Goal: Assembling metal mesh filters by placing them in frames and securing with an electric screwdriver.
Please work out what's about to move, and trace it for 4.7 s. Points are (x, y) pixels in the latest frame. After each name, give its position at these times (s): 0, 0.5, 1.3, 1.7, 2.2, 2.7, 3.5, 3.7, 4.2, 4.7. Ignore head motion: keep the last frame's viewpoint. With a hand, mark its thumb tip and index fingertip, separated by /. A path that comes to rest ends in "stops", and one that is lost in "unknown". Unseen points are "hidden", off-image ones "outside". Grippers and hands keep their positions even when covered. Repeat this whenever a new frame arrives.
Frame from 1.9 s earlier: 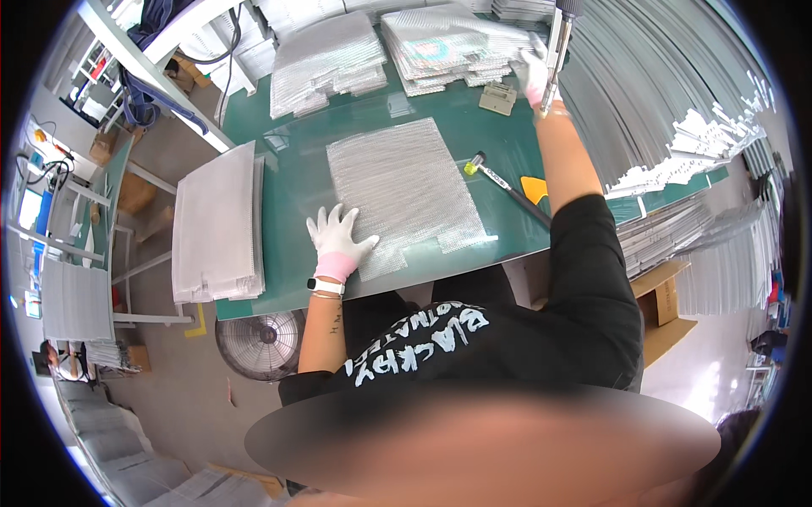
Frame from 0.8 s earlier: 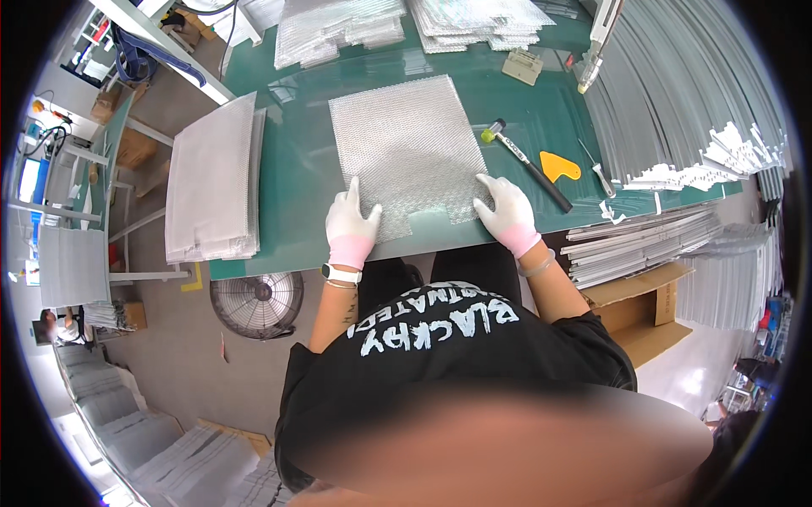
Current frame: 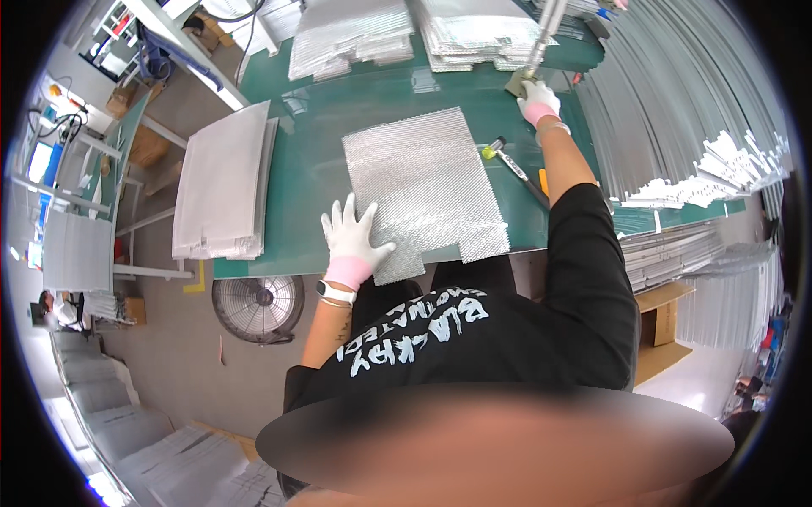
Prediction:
silver metal mesh sheet: (425, 190) (423, 194) (423, 194) (423, 194) (423, 194) (433, 214) (437, 207) (437, 206) (442, 223) (437, 204)
olive-gray plastic latch: (519, 84) (493, 166) (444, 277) (442, 284) (443, 274) (483, 279) (476, 272) (479, 268) (488, 290) (474, 265)
left hand: (390, 246)/(373, 204) (370, 250)/(350, 228) (418, 276)/(429, 273) (429, 274)/(437, 281) (429, 302)/(436, 295) (473, 265)/(479, 228) (477, 249)/(475, 217) (477, 244)/(478, 210) (477, 268)/(482, 234) (461, 244)/(468, 211)
right hand: (520, 101)/(531, 85) (498, 176)/(503, 174) (452, 272)/(444, 272) (469, 258)/(463, 263) (448, 273)/(439, 283) (489, 267)/(478, 269) (480, 256)/(469, 253) (479, 252)/(469, 247) (487, 267)/(481, 266) (459, 266)/(450, 271)

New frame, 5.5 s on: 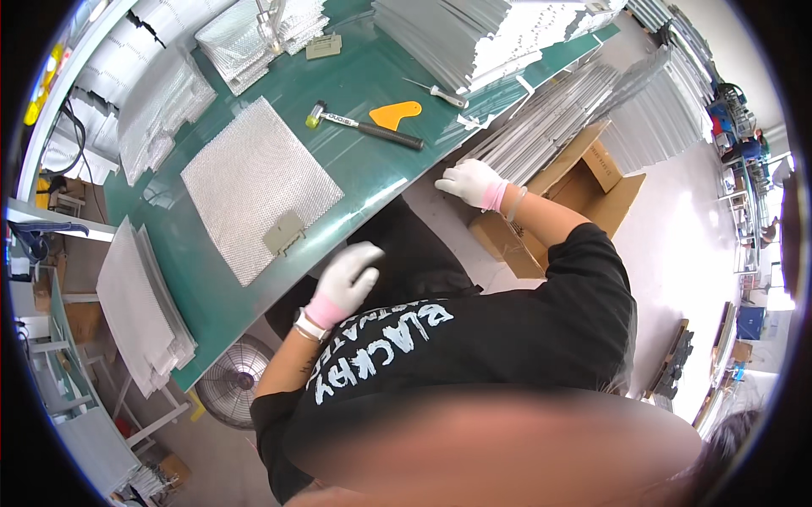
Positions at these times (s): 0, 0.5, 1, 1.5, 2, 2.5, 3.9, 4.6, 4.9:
silver metal mesh sheet: (260, 188) (260, 188) (260, 188) (260, 188) (260, 188) (260, 188) (220, 184) (219, 197) (222, 222)
olive-gray plastic latch: (283, 233) (283, 233) (283, 233) (283, 233) (283, 233) (283, 233) (251, 225) (253, 232) (264, 245)
aluminum frame strip: hidden hidden (525, 126) (510, 128) (470, 159) (372, 280) (325, 190) (329, 193) (340, 201)
left hand: (370, 272)/(373, 251) (374, 281)/(378, 269) (373, 262)/(382, 255) (371, 268)/(378, 261) (377, 234)/(385, 218) (186, 353)/(217, 325) (292, 179)/(295, 168) (291, 187)/(298, 172) (301, 249)/(328, 231)
right hand: (454, 189)/(446, 183) (451, 198)/(448, 194) (454, 190)/(446, 190) (439, 187)/(435, 184) (355, 278)/(355, 271) (526, 134)/(515, 135) (328, 196)/(313, 175) (287, 176)/(284, 174) (277, 177)/(280, 180)

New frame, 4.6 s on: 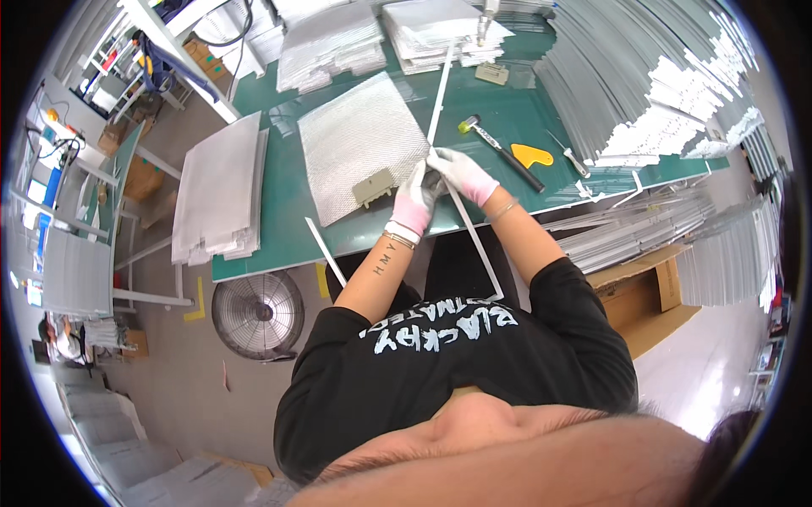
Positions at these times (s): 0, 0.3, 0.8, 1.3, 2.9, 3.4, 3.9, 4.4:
silver metal mesh sheet: (363, 143) (355, 163) (340, 167) (370, 157) (323, 38) outside (375, 80) (367, 99)
olive-gray plastic latch: (373, 188) (378, 202) (369, 209) (394, 199) (357, 160) (375, 107) (398, 174) (391, 176)
aluminum frame strip: (452, 193) (459, 204) (451, 210) (473, 227) (402, 243) (398, 209) (404, 206) (395, 200)
left hand: (424, 171)/(434, 163) (412, 221)/(439, 221) (465, 259)/(479, 228) (306, 203)/(299, 184) (259, 197)/(257, 184) (287, 129)/(275, 114) (323, 178)/(320, 160) (291, 152)/(283, 162)
right hand: (427, 159)/(421, 158) (419, 156)/(418, 160) (409, 164)/(417, 169) (450, 164)/(446, 165) (466, 115)/(480, 124) (468, 93)/(469, 81) (470, 142)/(466, 112) (473, 92)/(476, 93)

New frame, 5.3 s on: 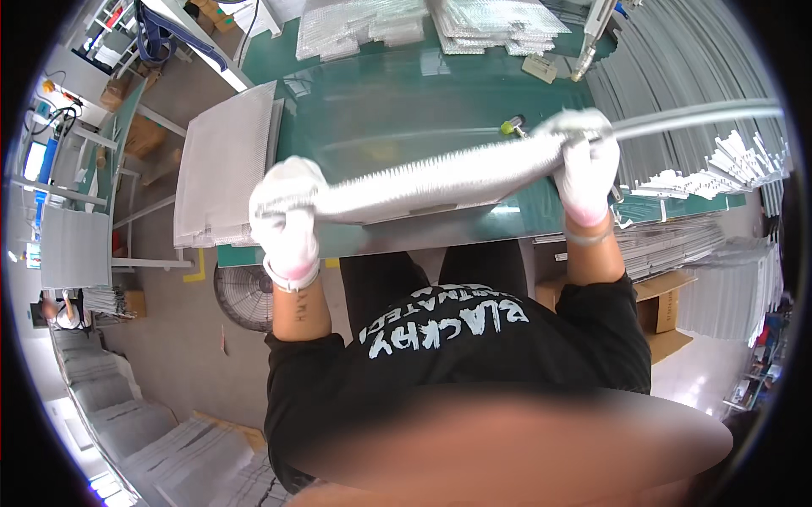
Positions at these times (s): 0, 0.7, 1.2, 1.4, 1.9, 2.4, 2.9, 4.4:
silver metal mesh sheet: (431, 184) (449, 295) (454, 291) (453, 291) (443, 221) (407, 119) (421, 127) (424, 154)
olive-gray plastic latch: (434, 209) (427, 213) (434, 207) (430, 209) (438, 186) (423, 189) (430, 189) (427, 211)
aluminum frame strip: (438, 214) (428, 203) (476, 192) (436, 200) (442, 186) (427, 198) (433, 198) (430, 219)
left hand: (300, 205)/(312, 193) (366, 240)/(382, 224) (458, 193)/(459, 187) (465, 195)/(463, 190) (291, 310)/(317, 266) (296, 91)/(290, 97) (300, 113)/(292, 112) (324, 133)/(313, 118)
right hand: (569, 134)/(555, 124) (556, 312)/(560, 298) (576, 318)/(563, 290) (578, 309)/(565, 286) (550, 172)/(546, 175) (462, 186)/(489, 154) (516, 68)/(531, 88) (500, 106)/(434, 73)

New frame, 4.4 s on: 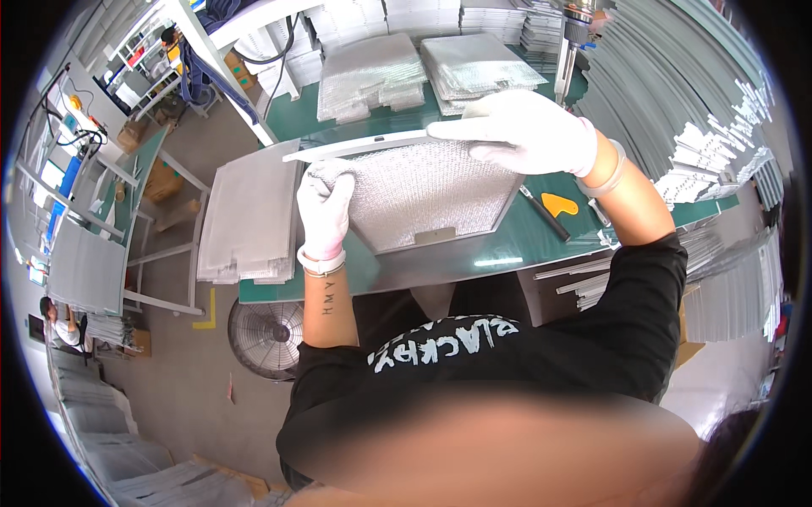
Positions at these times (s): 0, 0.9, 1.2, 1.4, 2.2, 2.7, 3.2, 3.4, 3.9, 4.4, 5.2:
silver metal mesh sheet: (429, 190) (423, 196) (423, 196) (422, 195) (419, 193) (431, 187) (466, 171) (445, 215) (427, 194) (415, 192) (400, 183)
olive-gray plastic latch: (434, 236) (432, 241) (431, 241) (431, 241) (429, 240) (438, 239) (408, 218) (394, 212) (365, 200) (354, 197) (346, 185)
aluminum frame strip: (436, 242) (433, 247) (432, 247) (432, 247) (431, 248) (439, 247) (511, 140) (365, 172) (383, 159) (373, 160) (394, 147)
mallet with yellow-green tip and black handle: (540, 210) (540, 210) (540, 210) (540, 210) (540, 210) (540, 210) (530, 204) (524, 195) (580, 221) (523, 206) (607, 147)
left hand: (349, 178)/(341, 165) (350, 170)/(321, 153) (350, 167)/(296, 154) (350, 164)/(302, 154) (330, 162)/(312, 142) (323, 167)/(307, 149) (427, 119)/(444, 89) (503, 181)/(523, 171) (494, 170)/(496, 158) (488, 173)/(487, 165) (512, 171)/(505, 157)
right hand: (483, 147)/(433, 125) (449, 155)/(397, 144) (447, 151)/(394, 143) (448, 150)/(396, 140) (445, 150)/(397, 140) (525, 129)/(519, 102) (539, 218)/(539, 197) (531, 213)/(531, 189) (553, 227)/(548, 218) (505, 239)/(503, 230) (620, 194)/(618, 147)

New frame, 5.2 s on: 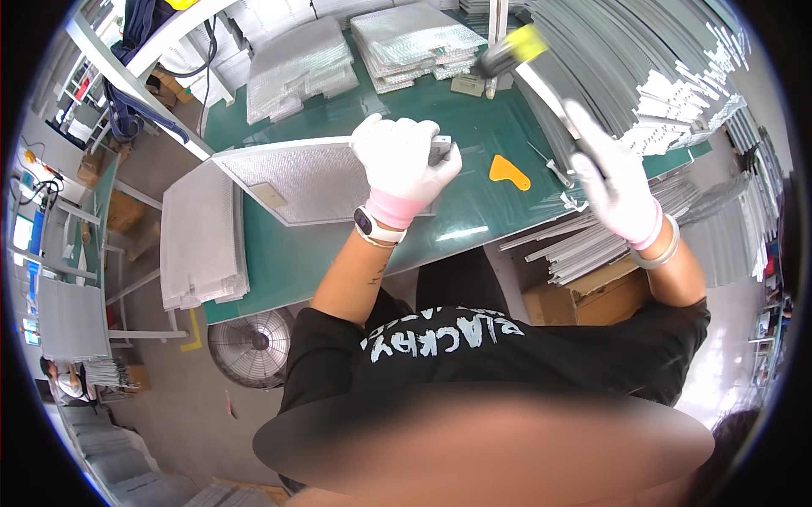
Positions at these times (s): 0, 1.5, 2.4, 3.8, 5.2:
silver metal mesh sheet: (324, 181) (311, 178) (308, 169) (310, 165) (422, 292)
olive-gray plastic latch: (268, 195) (258, 187) (258, 180) (264, 169) hidden
aluminum frame strip: (311, 143) (300, 148) (301, 131) (302, 129) (423, 265)
mallet with yellow-green tip and black handle: (552, 108) (465, 180) (465, 180) (465, 180) hidden
electric screwdriver with screw feeder: (497, 25) (497, 25) (410, 14) (409, 36) (383, 144)
left hand: (448, 147)/(436, 133) (442, 153)/(420, 142) (438, 138)/(426, 132) (431, 153)/(426, 142) (400, 282)/(383, 271)
right hand: (577, 160)/(568, 106) (502, 67)/(510, 33) outside outside (374, 113)/(359, 89)

